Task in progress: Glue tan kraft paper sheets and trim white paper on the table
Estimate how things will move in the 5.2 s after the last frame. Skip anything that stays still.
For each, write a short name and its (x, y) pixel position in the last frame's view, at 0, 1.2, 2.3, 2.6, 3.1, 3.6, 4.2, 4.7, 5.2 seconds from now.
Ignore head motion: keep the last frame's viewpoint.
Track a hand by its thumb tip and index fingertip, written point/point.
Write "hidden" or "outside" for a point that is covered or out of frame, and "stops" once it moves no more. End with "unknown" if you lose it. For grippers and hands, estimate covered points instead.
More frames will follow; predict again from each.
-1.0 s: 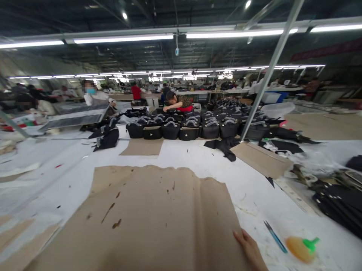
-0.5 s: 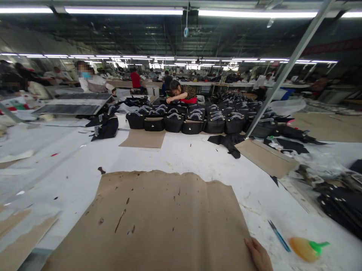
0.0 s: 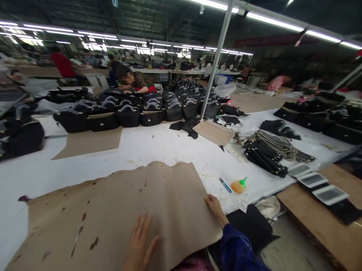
large stained tan kraft paper sheet: (127, 217) (117, 216) (133, 213) stops
yellow glue bottle with green nozzle: (238, 187) (244, 186) (259, 215) (246, 211) (239, 213) (238, 216) (246, 226) (247, 224) (241, 215)
left hand: (152, 236)/(149, 218) (192, 230)/(193, 211) (208, 230)/(205, 207) (209, 231)/(205, 207) unknown
right hand: (205, 198)/(204, 201) (241, 185)/(244, 186) (266, 215)/(261, 210) (246, 212)/(249, 202) (239, 215)/(235, 203) (237, 219)/(235, 210) (247, 227)/(239, 219) (253, 228)/(241, 222) (242, 214)/(238, 204)

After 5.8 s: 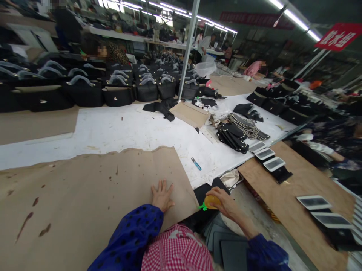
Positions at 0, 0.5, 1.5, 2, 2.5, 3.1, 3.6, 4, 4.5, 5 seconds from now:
yellow glue bottle with green nozzle: (212, 202) (202, 187) (193, 172) (182, 154) (188, 166) (192, 169) (176, 145) (175, 146) (173, 147) (161, 145)
right hand: (211, 202)/(206, 195) (202, 188)/(198, 182) (194, 172)/(188, 167) (183, 155)/(178, 152) (188, 166)/(184, 162) (192, 169)/(187, 166) (177, 146)/(174, 143) (176, 147)/(173, 143) (173, 146)/(172, 144) (159, 145)/(159, 142)

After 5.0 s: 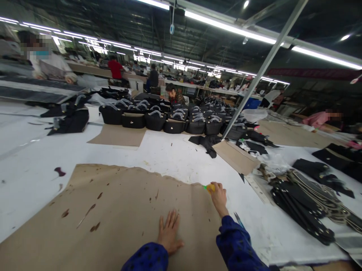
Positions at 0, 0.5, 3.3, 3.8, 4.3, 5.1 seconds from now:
yellow glue bottle with green nozzle: (212, 187) (201, 185) (137, 165) (143, 166) (141, 168) (97, 161)
right hand: (209, 187)/(209, 182) (201, 185)/(200, 181) (136, 165)/(138, 162) (142, 166)/(143, 162) (141, 167)/(143, 165) (95, 159)/(98, 157)

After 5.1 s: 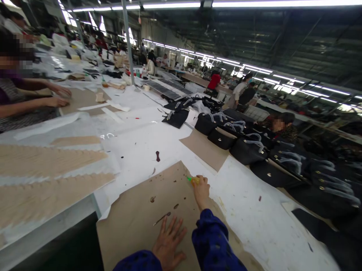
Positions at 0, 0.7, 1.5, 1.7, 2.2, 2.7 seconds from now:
yellow glue bottle with green nozzle: (196, 181) (184, 162) (198, 175) (195, 173) (173, 168) (179, 164)
left hand: (185, 259)/(189, 230) (182, 231)/(186, 224) (182, 249)/(187, 224) (181, 251)/(187, 224) (178, 230)/(184, 222) (177, 229)/(183, 222)
right hand: (196, 179)/(197, 177) (184, 162)/(184, 158) (199, 174)/(198, 171) (195, 172)/(195, 167) (174, 168)/(173, 164) (177, 164)/(176, 160)

